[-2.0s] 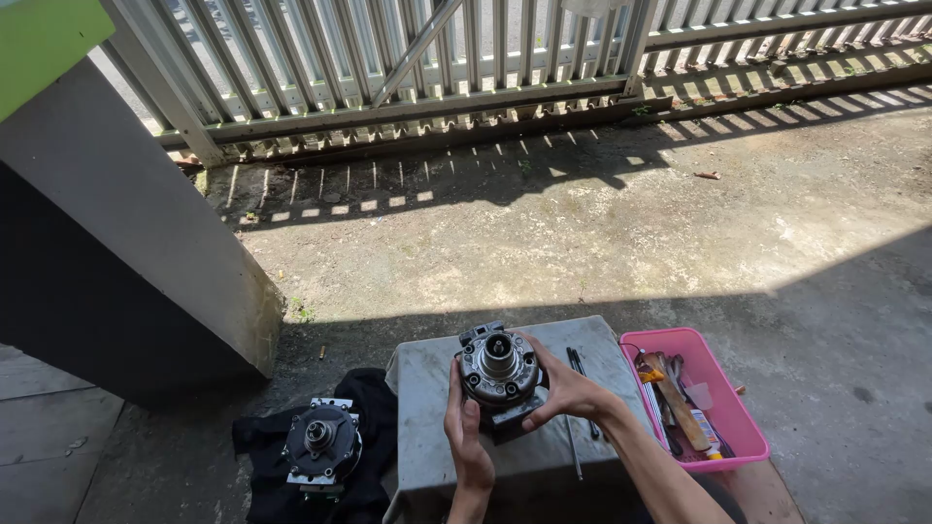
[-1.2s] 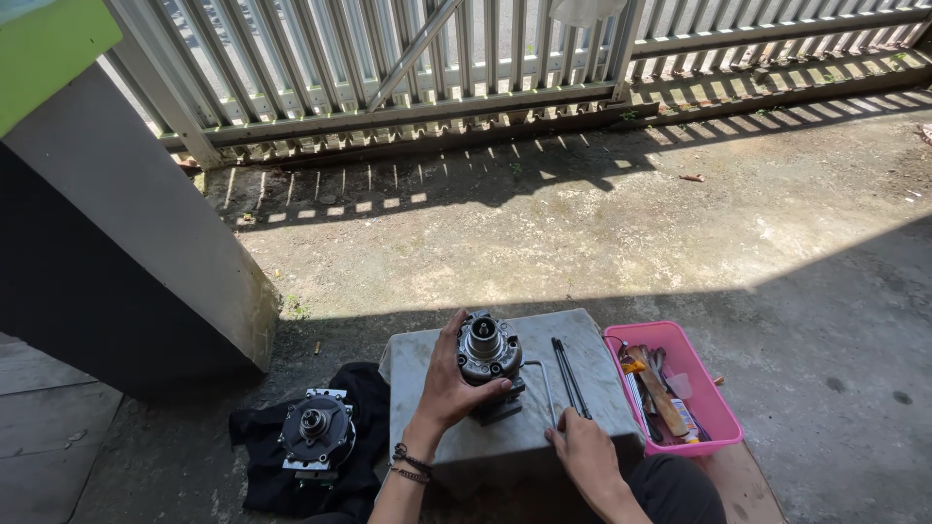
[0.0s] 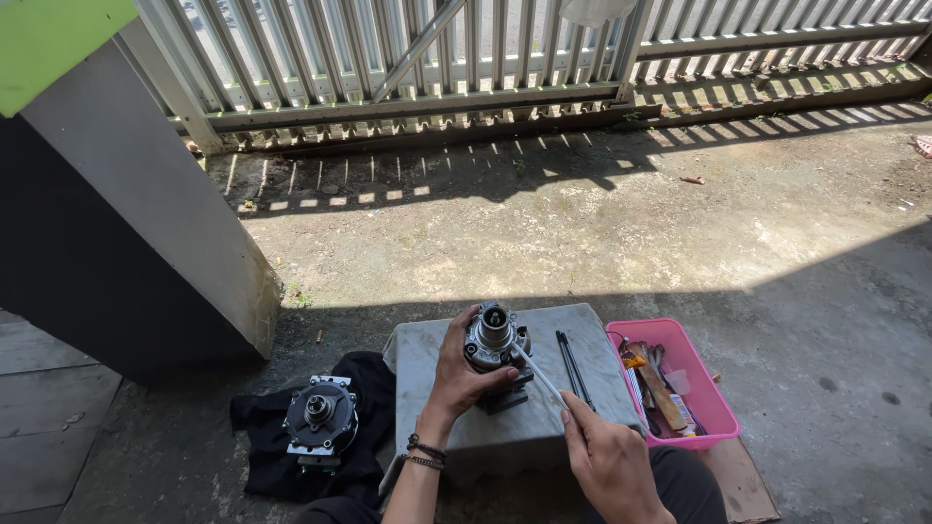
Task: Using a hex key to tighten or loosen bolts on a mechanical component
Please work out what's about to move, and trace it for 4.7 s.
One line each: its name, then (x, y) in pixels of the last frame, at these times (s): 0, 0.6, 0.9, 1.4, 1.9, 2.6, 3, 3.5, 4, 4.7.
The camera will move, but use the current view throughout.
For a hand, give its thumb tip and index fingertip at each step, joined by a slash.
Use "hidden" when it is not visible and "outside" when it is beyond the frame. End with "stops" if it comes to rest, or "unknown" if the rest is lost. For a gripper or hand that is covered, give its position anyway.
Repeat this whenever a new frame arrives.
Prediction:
silver L-shaped hex key: (542, 378) (524, 384) (525, 386) (510, 404) (506, 405) (507, 382) (510, 386) (537, 372) (528, 333) (530, 288)
left hand: (520, 376)/(480, 307) (506, 345)/(483, 310) (517, 344)/(482, 312) (513, 345)/(482, 312) (512, 344)/(483, 310) (514, 332)/(506, 314) (511, 335)/(502, 317) (520, 346)/(512, 334) (523, 342)/(516, 327) (478, 321)/(515, 309)
right hand: (571, 422)/(569, 397) (552, 435)/(550, 402) (544, 436)/(545, 409) (504, 436)/(489, 419) (499, 443)/(490, 425) (512, 409)/(520, 440) (513, 410)/(526, 442) (564, 387)/(599, 393) (535, 330)/(549, 310) (557, 292)/(562, 295)

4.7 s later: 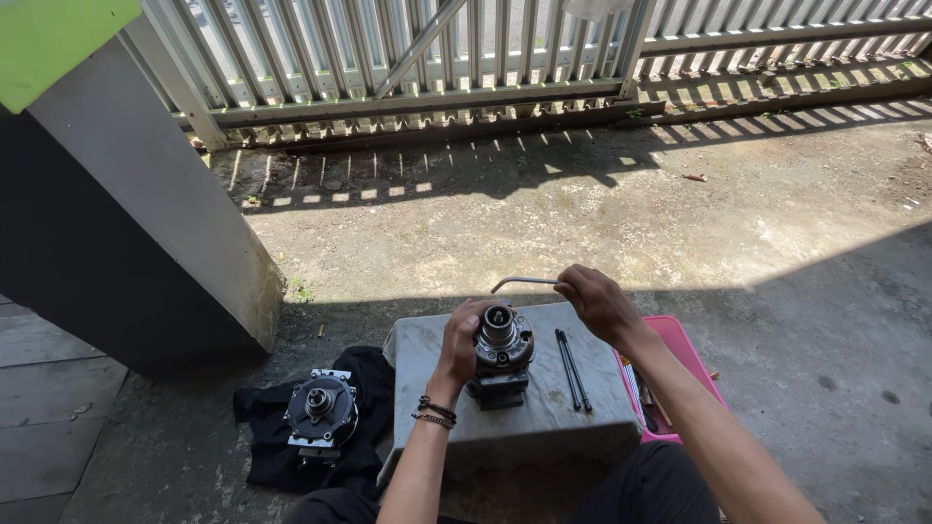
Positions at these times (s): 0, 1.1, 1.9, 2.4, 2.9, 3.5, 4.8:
silver L-shaped hex key: (530, 281) (537, 364) (514, 379) (541, 353) (516, 316) (517, 312) (523, 368)
left hand: (478, 313)/(515, 302) (520, 337)/(510, 309) (518, 337)/(509, 309) (519, 339)/(508, 311) (515, 330)/(507, 310) (515, 330)/(507, 308) (502, 324)/(506, 310)
right hand: (556, 286)/(561, 288) (565, 399)/(557, 372) (522, 423)/(525, 417) (594, 379)/(567, 330) (535, 319)/(510, 284) (520, 300)/(515, 289) (550, 392)/(545, 414)

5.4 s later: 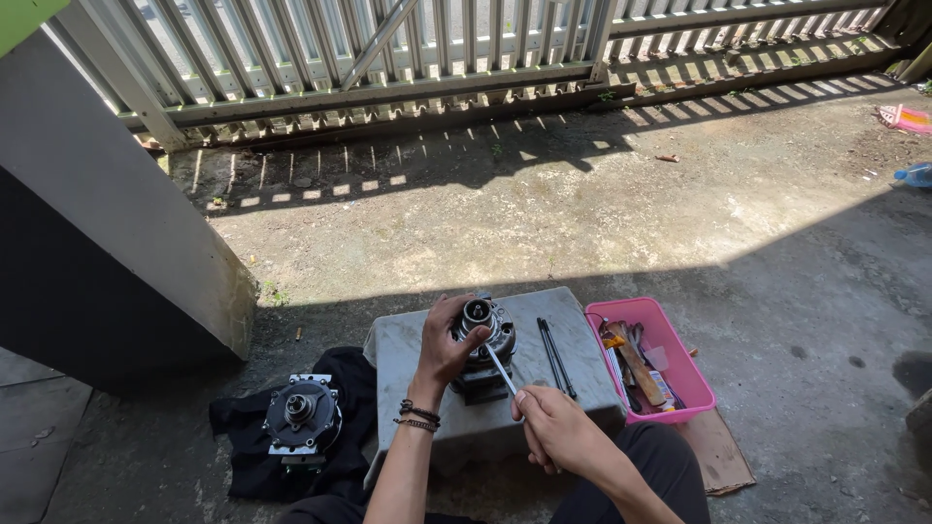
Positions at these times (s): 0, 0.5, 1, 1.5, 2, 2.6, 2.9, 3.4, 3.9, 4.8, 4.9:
silver L-shaped hex key: (502, 373) (505, 392) (520, 315) (499, 304) (529, 339) (512, 366) (510, 369) (499, 374) (504, 369) (499, 308) (501, 311)
left hand: (490, 334)/(485, 306) (500, 337)/(484, 305) (498, 329)/(487, 304) (489, 319)/(486, 301) (459, 314)/(485, 302) (494, 332)/(486, 306) (496, 333)/(485, 304) (496, 343)/(484, 303) (500, 337)/(485, 305) (494, 325)/(484, 303) (488, 324)/(485, 303)
right hand: (524, 394)/(519, 422) (513, 399)/(506, 423) (546, 323)/(525, 289) (506, 292)/(501, 278) (552, 365)/(566, 372) (527, 391)/(546, 409) (522, 397)/(540, 411) (505, 403)/(523, 436) (514, 400)/(538, 437) (502, 291)/(494, 277) (505, 289)/(504, 276)

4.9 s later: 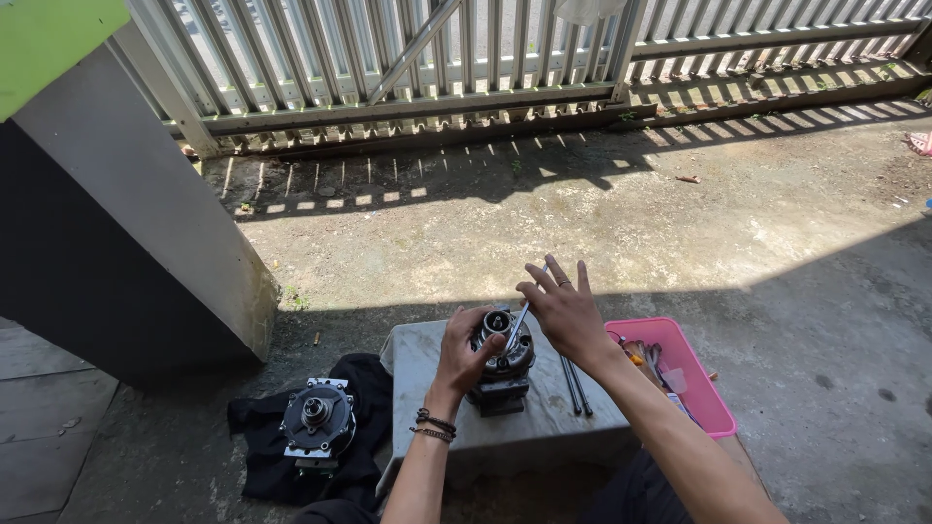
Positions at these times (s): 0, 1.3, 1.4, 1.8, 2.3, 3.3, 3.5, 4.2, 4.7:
silver L-shaped hex key: (518, 323) (535, 375) (536, 376) (527, 381) (540, 332) (545, 347) (536, 365) (537, 379) (520, 318)
left hand: (506, 336)/(504, 315) (515, 348)/(506, 317) (515, 347)/(505, 317) (515, 347)/(504, 314) (517, 343)/(504, 316) (483, 330)/(506, 315) (503, 338)/(505, 318) (522, 352)/(505, 316) (514, 341)/(503, 320)
right hand: (523, 302)/(522, 289) (553, 402)/(568, 409) (553, 403)/(569, 410) (538, 411)/(557, 426) (585, 340)/(552, 296) (573, 368)/(608, 399) (564, 388)/(581, 412) (556, 403)/(579, 426) (542, 312)/(514, 275)

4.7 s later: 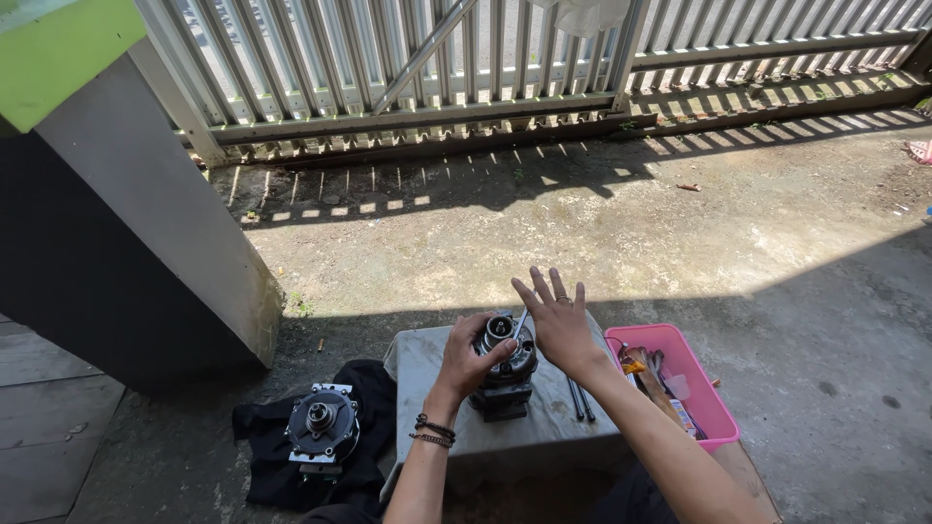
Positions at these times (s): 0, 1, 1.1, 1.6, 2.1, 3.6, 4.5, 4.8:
silver L-shaped hex key: (521, 322) (541, 358) (538, 369) (530, 381) (547, 350) (540, 376) (527, 319) (522, 325)
left hand: (516, 344)/(505, 324) (497, 337)/(504, 321) (508, 343)/(507, 325) (518, 352)/(505, 320) (519, 350)/(504, 321) (514, 352)/(505, 321) (515, 345)/(503, 324) (515, 338)/(507, 322)
right hand: (544, 316)/(516, 280) (570, 385)/(601, 417) (564, 393)/(595, 425) (548, 405)/(573, 438) (580, 358)/(573, 321) (556, 400)/(582, 424) (543, 321)/(527, 284) (525, 307)/(530, 293)

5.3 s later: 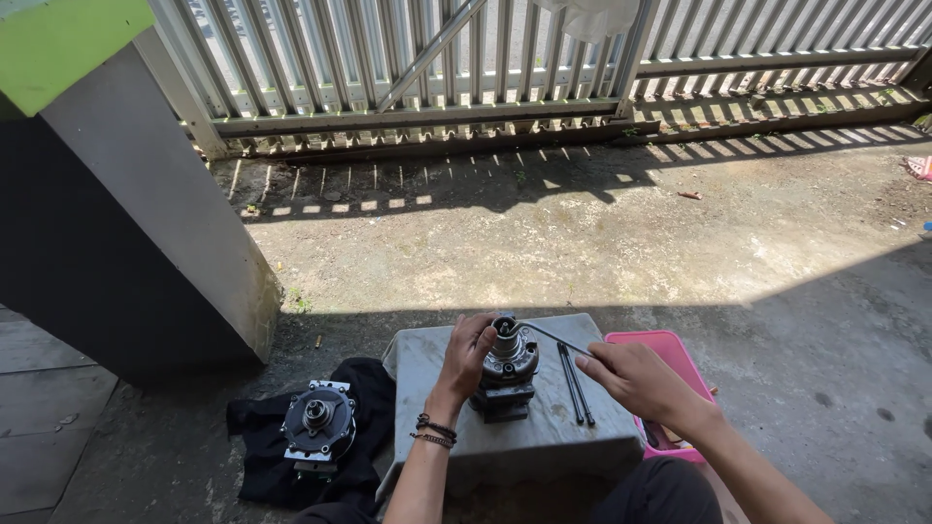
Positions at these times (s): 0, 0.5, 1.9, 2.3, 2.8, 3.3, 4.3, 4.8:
silver L-shaped hex key: (553, 338) (544, 370) (547, 341) (522, 327) (545, 340) (546, 374) (550, 375) (524, 326)
left hand: (493, 324)/(510, 320) (515, 349)/(510, 326) (523, 351)/(508, 325) (513, 336)/(508, 325) (493, 325)/(509, 324) (517, 354)/(511, 325) (524, 360)/(512, 326) (518, 350)/(505, 326)
right hand: (581, 360)/(609, 377) (571, 393)/(591, 415) (589, 345)/(567, 313) (524, 313)/(519, 288) (571, 361)/(594, 375) (575, 398)/(587, 412) (582, 397)/(596, 401) (538, 322)/(522, 286)

